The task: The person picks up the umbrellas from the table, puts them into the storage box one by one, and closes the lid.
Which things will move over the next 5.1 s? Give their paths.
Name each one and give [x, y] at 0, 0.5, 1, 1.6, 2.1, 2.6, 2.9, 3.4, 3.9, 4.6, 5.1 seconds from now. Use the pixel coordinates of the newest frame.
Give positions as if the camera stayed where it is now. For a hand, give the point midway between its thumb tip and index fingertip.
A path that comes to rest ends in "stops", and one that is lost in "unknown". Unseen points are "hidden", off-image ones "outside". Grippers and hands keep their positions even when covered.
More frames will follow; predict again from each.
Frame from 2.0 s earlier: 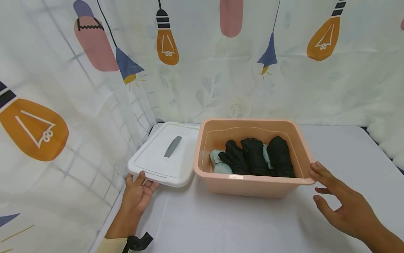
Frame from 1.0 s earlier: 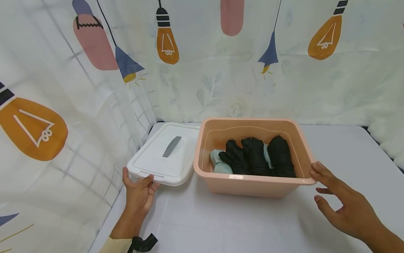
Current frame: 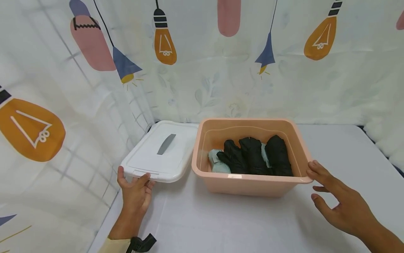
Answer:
white plastic box lid with gray handle: [165, 148] [159, 139] [159, 132] [162, 122] [172, 119] [185, 120] [195, 124] [204, 126] [210, 126] [215, 126] [219, 128]
left hand: [127, 171] [120, 164] [117, 157] [117, 148] [124, 143] [135, 141] [142, 141] [148, 141] [154, 138] [158, 138] [160, 137]

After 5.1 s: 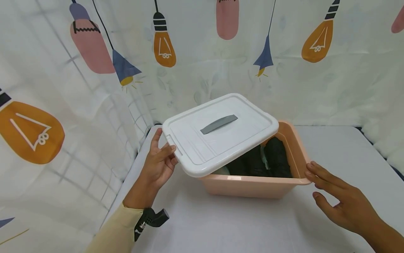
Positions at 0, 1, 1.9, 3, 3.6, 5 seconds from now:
white plastic box lid with gray handle: [218, 130] [231, 137] [240, 140] [242, 139] [243, 141] [248, 145]
left hand: [159, 138] [168, 138] [175, 136] [179, 134] [181, 135] [189, 137]

